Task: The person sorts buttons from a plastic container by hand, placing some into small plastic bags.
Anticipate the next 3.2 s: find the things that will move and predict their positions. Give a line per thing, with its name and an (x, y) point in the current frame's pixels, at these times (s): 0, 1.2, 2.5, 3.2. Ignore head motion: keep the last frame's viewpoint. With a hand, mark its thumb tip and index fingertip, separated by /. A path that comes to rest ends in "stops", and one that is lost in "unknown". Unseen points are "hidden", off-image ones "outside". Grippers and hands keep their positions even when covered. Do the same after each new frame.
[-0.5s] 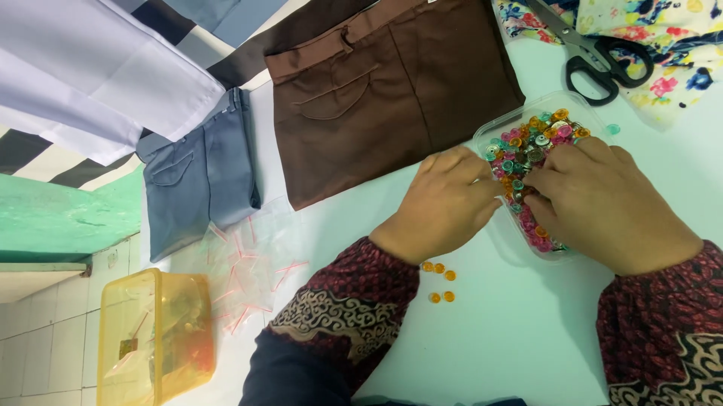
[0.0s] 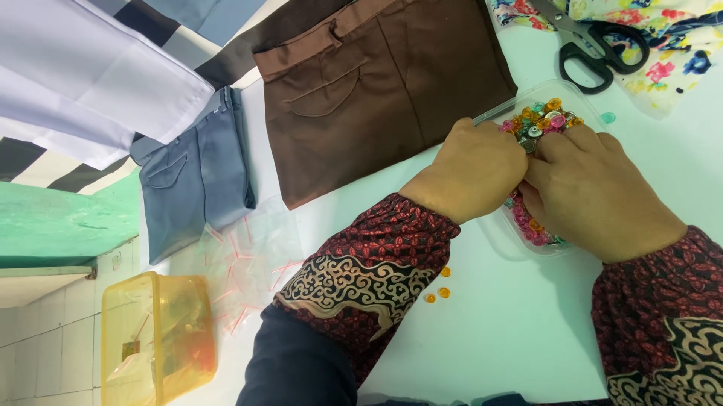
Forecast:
left hand: (487, 170)/(494, 185) (489, 190)/(497, 189) (387, 266)/(386, 273) (371, 353)/(372, 333)
right hand: (523, 185)/(539, 183) (548, 168)/(567, 172) (427, 273)/(423, 272) (428, 272)/(423, 264)

